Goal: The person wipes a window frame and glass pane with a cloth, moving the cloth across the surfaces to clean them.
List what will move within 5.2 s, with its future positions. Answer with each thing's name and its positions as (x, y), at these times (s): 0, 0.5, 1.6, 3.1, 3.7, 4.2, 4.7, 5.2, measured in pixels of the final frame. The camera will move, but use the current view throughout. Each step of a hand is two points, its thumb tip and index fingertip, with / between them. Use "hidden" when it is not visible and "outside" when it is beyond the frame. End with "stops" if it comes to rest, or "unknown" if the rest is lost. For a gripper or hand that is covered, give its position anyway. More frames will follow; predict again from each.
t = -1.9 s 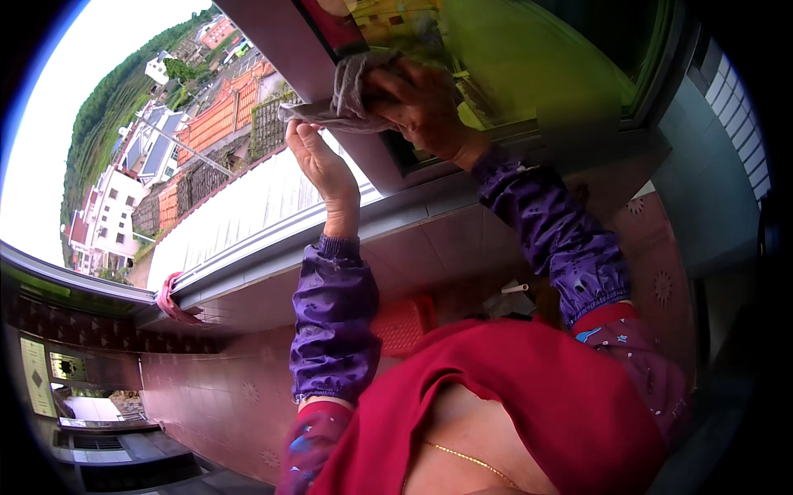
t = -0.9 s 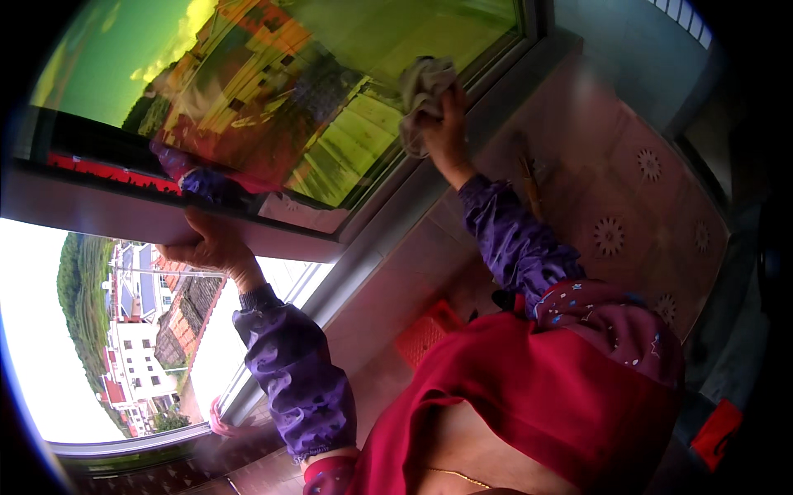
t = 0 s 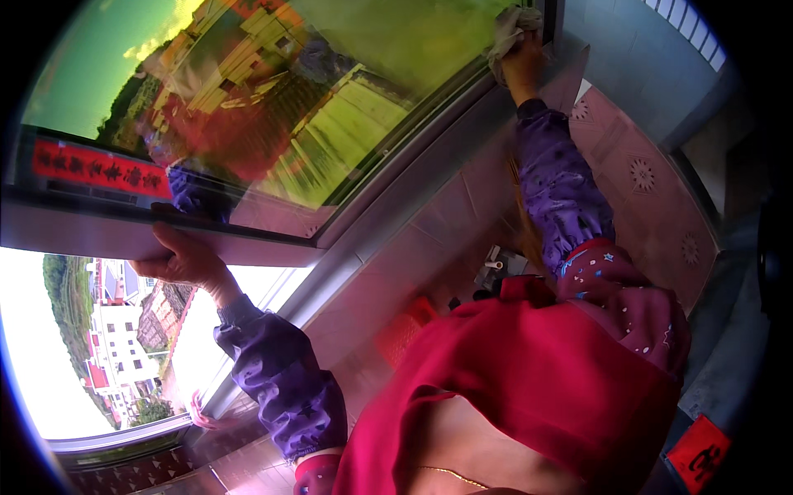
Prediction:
light gray cleaning cloth: (511, 32) (397, 170) (349, 234) (559, 53) (541, 87) (413, 193) (312, 309) (307, 306)
left hand: (155, 224)/(134, 250) (158, 215)/(134, 241) (175, 191)/(143, 221) (156, 237)/(139, 255) (152, 232)/(141, 247) (193, 215)/(160, 226) (296, 327)/(297, 312) (344, 282)/(303, 290)
right hand: (501, 36)/(510, 17) (413, 153)/(408, 137) (357, 231)/(348, 221) (571, 47)/(578, 42) (546, 87)/(550, 71) (413, 220)/(410, 212) (302, 306)/(302, 292) (322, 290)/(308, 277)

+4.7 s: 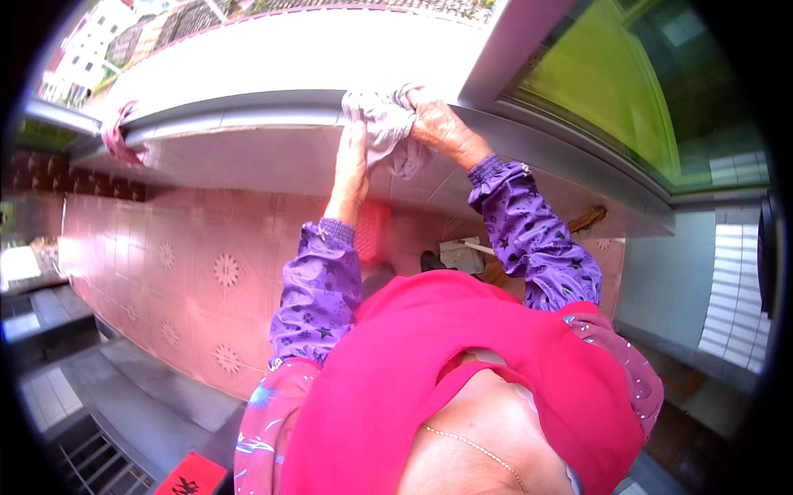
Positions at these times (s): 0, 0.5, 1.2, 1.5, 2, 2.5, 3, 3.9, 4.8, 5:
light gray cleaning cloth: (385, 126) (370, 120) (333, 97) (366, 96) (283, 97) (381, 91) (340, 109) (223, 117) (359, 122) (357, 134)
left hand: (351, 124)/(356, 113) (424, 139)/(392, 105) (360, 104)/(351, 89) (387, 97)/(377, 71) (287, 88)/(274, 76) (404, 81)/(394, 62) (377, 127)/(345, 110) (240, 114)/(220, 115) (390, 115)/(360, 126) (372, 126)/(345, 139)
right hand: (390, 115)/(398, 106) (406, 124)/(402, 102) (401, 97)/(391, 86) (411, 70)/(413, 61) (421, 87)/(418, 75) (431, 73)/(425, 61) (425, 75)/(424, 67) (403, 85)/(406, 81) (390, 83)/(391, 76) (387, 83)/(392, 76)

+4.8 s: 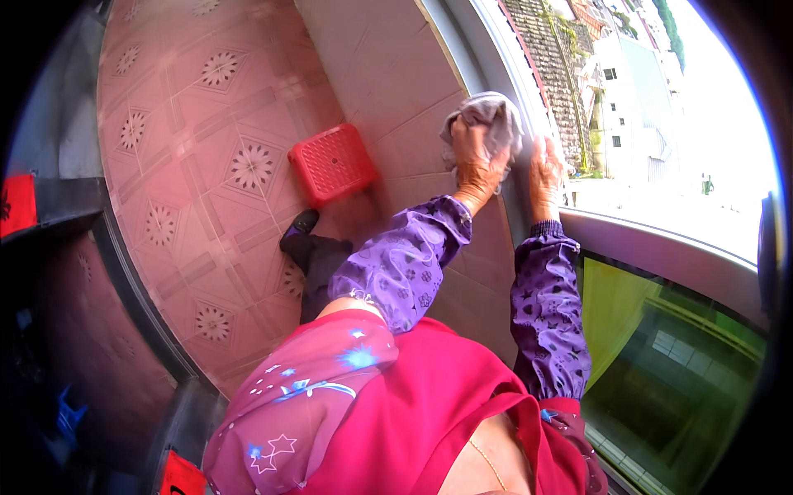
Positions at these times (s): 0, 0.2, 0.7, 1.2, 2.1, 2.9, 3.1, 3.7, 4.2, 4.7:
light gray cleaning cloth: (488, 121) (472, 123) (459, 101) (475, 99) (472, 81) (441, 3) outside outside (435, 21) (475, 146)
left hand: (508, 148)/(485, 124) (488, 135)/(460, 113) (477, 116)/(458, 100) (497, 120)/(487, 91) (492, 111)/(478, 75) (465, 25)/outside outside outside (450, 44)/(446, 22) (492, 159)/(488, 139)
right hand: (539, 137)/(539, 134) (538, 135)/(539, 134) (523, 139)/(527, 124) (502, 147)/(501, 119) (482, 167)/(488, 137) (480, 125)/(482, 102) (476, 137)/(478, 111) (468, 148)/(469, 120) (462, 105)/(474, 84) (491, 171)/(503, 153)

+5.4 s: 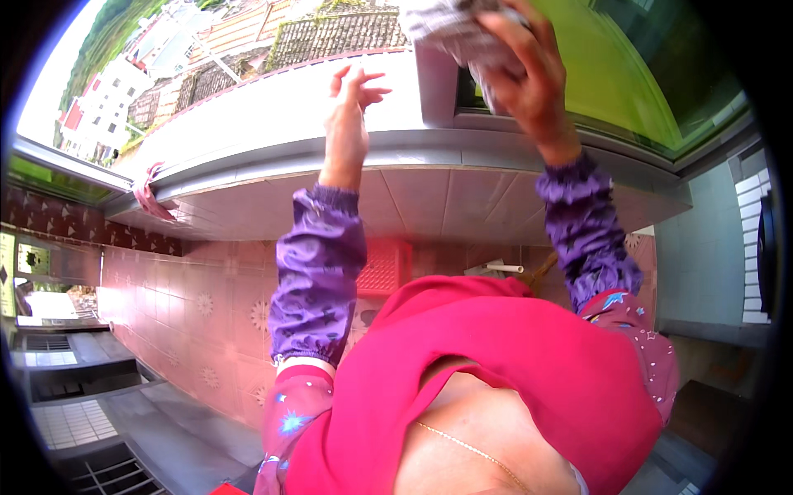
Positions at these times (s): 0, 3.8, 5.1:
left hand: (361, 67)/(369, 62) (489, 7)/outside (497, 6)/outside

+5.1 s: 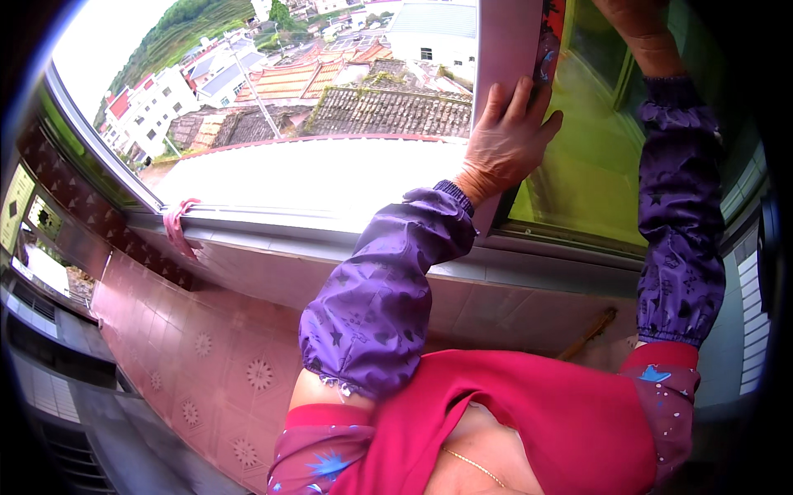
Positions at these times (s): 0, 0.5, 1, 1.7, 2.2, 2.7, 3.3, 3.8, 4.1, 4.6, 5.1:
light gray cleaning cloth: hidden hidden hidden (469, 38) (496, 195) (507, 170) (519, 137) (517, 82) (505, 183) (495, 79) (530, 221)
left hand: (538, 137)/(552, 115) (537, 141)/(553, 117) (554, 149)/(565, 121) (524, 175)/(544, 149) (466, 267)/(474, 257) (473, 192)/(479, 161) (469, 159)/(464, 124) (453, 163)/(434, 129) (452, 152)/(429, 123) (431, 160)/(438, 156) (430, 158)/(436, 154)

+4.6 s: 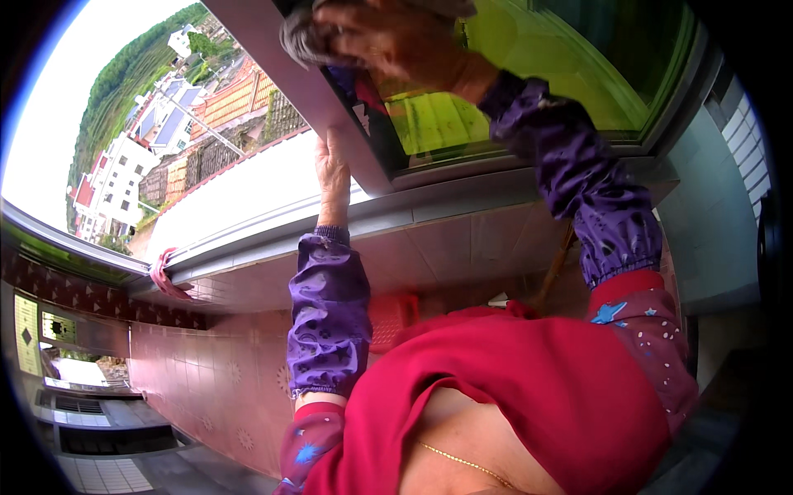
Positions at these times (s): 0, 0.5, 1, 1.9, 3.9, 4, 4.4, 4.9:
light gray cleaning cloth: (325, 32) (458, 147) (659, 104) hidden (386, 101) (401, 115) (340, 230) (350, 228)
left hand: (327, 128)/(341, 120) (327, 127)/(338, 120) (338, 125)/(343, 122) (349, 123)/(354, 118) (380, 177)/(385, 169) (380, 182)/(388, 175) (340, 225)/(359, 212) (336, 242)/(324, 238)
right hand: (351, 53)/(337, 46) (449, 179)/(442, 176) (661, 103)/(665, 102) unknown

